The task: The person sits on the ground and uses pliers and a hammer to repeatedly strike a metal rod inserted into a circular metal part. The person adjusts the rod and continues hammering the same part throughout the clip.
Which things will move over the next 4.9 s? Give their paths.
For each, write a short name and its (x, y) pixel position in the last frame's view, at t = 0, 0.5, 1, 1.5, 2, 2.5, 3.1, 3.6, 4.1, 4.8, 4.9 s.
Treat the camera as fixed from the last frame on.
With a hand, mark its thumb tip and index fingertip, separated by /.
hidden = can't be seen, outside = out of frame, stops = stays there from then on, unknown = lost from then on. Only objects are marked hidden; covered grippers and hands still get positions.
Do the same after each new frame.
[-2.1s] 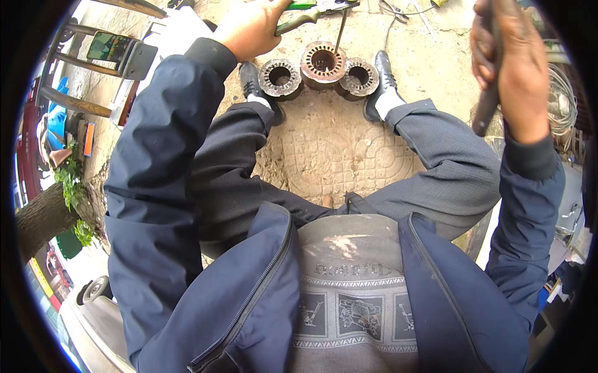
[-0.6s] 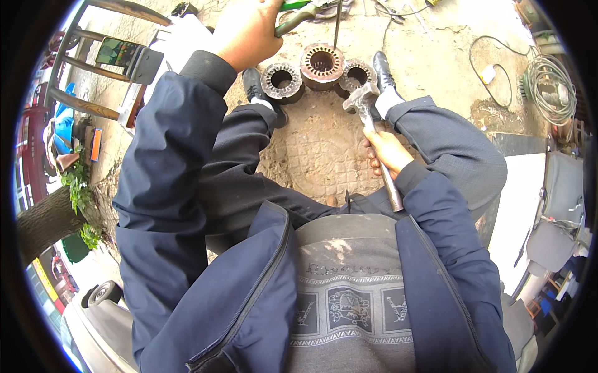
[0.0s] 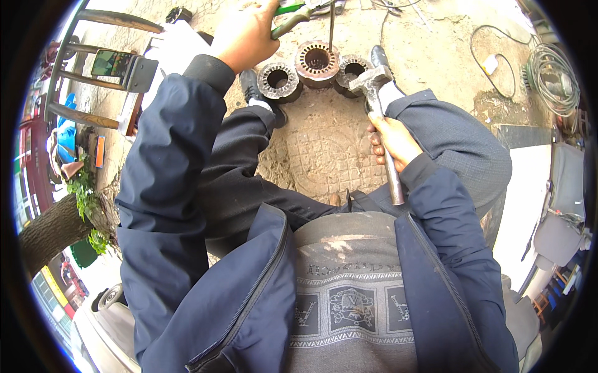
green-handled pliers: (303, 11) (302, 28) (286, 8) (294, 13) (303, 16) (302, 23) (304, 26) (270, 14) (290, 14) (291, 19) (302, 19)
metal hammer: (381, 126) (469, 55) (389, 113) (372, 133) (375, 134) (439, 43) (360, 138) (386, 119) (396, 124) (466, 51) (437, 48)
left hand: (272, 27)/(273, 18) (272, 49)/(277, 24) (261, 27)/(260, 3) (280, 26)/(273, 16) (279, 32)/(276, 15) (272, 41)/(277, 19) (269, 39)/(284, 14) (259, 49)/(251, 3) (266, 35)/(273, 5) (267, 32)/(277, 14) (282, 27)/(280, 4)
right hand: (371, 115)/(371, 132) (468, 2)/(441, 21) (380, 100)/(380, 119) (363, 126)/(363, 141) (366, 126)/(367, 140) outside/(407, 20) (348, 133)/(358, 145) (377, 112)/(374, 125) (392, 112)/(386, 124) outside/(434, 7) (408, 12)/(408, 26)

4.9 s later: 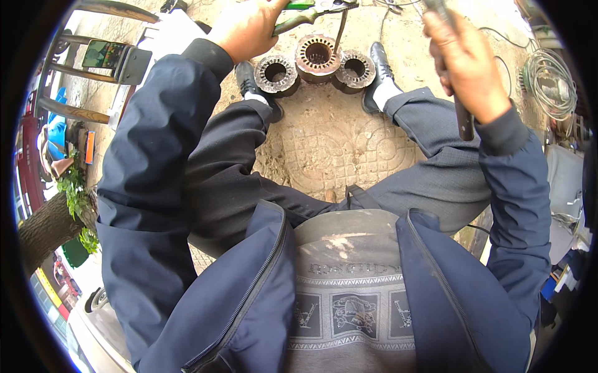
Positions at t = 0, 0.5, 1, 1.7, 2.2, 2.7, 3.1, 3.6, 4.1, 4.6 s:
green-handled pliers: (308, 11) (314, 17) (311, 26) (297, 5) (310, 13) (319, 16) outside (307, 15) (311, 24) (312, 38)
metal hammer: (450, 51) (504, 54) (369, 126) (389, 106) (398, 95) (417, 39) (350, 151) (391, 112) (459, 79) (401, 66)
thin metal rod: (341, 30) (342, 32) (341, 34) (337, 21) (344, 30) (345, 35) (343, 15) (339, 26) (342, 35) hidden
left hand: (286, 19)/outside (283, 33)/(293, 14) (273, 35)/(287, 12) (261, 26)/outside (283, 33)/(292, 11) (291, 33)/(286, 14) (284, 28)/outside (262, 33)/(278, 5) (284, 31)/(298, 14) (282, 44)/(305, 19)
right hand: (426, 14)/(421, 27) outside/(471, 11) (358, 120)/(363, 130) (376, 102)/(378, 108) (385, 90)/(387, 99) (416, 44)/(417, 60) (353, 147)/(366, 157) (382, 108)/(382, 123) (457, 67)/(442, 82) (399, 64)/(401, 89)

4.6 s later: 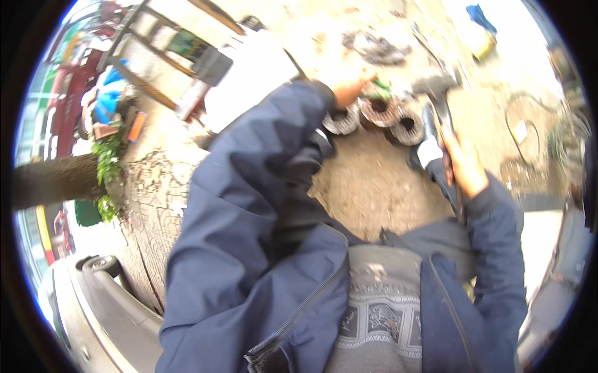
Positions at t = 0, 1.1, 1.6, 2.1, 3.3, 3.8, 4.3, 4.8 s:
green-handled pliers: (378, 91) (384, 124) (367, 75) (362, 78) (375, 84) (372, 89) (376, 95) (354, 66)
metal hammer: (448, 131) (398, 162) (394, 188) (398, 186) (465, 140) (457, 150) (393, 204) (391, 198)
thin metal rod: hidden hidden (402, 87) (395, 92) (401, 100) (399, 101) (401, 103) (404, 82)
left hand: (353, 91)/(375, 74) (360, 128)/(371, 106) (341, 89)/(350, 64) (340, 90)/(347, 66) (347, 81)/(367, 65) (343, 93)/(359, 75) (349, 102)/(356, 84) (336, 93)/(340, 54)
right hand: (447, 129)/(444, 150) (388, 160)/(396, 169) (385, 177)/(386, 187) (388, 177)/(389, 186) (466, 128)/(457, 147) (452, 135)/(450, 156) (386, 194)/(385, 207) (382, 192)/(383, 205)

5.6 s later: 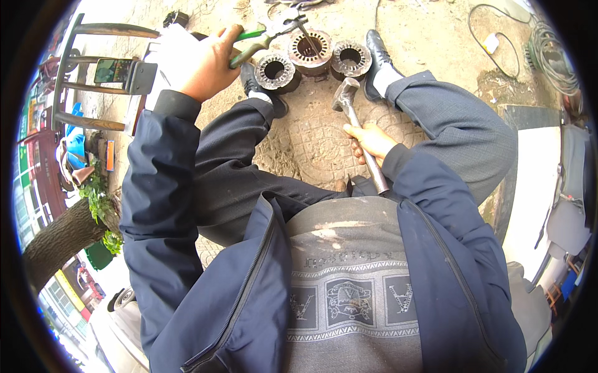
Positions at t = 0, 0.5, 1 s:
green-handled pliers: (263, 36) (284, 31) (284, 34)
metal hammer: (359, 132) (467, 54) (380, 80)
thin metal rod: (306, 35) (319, 34) (316, 37)
left hand: (240, 57)/(245, 30) (258, 49)/(264, 24) (258, 56)/(262, 29)
right hand: (344, 126)/(351, 141) (474, 2)/(433, 18) (368, 73)/(369, 98)

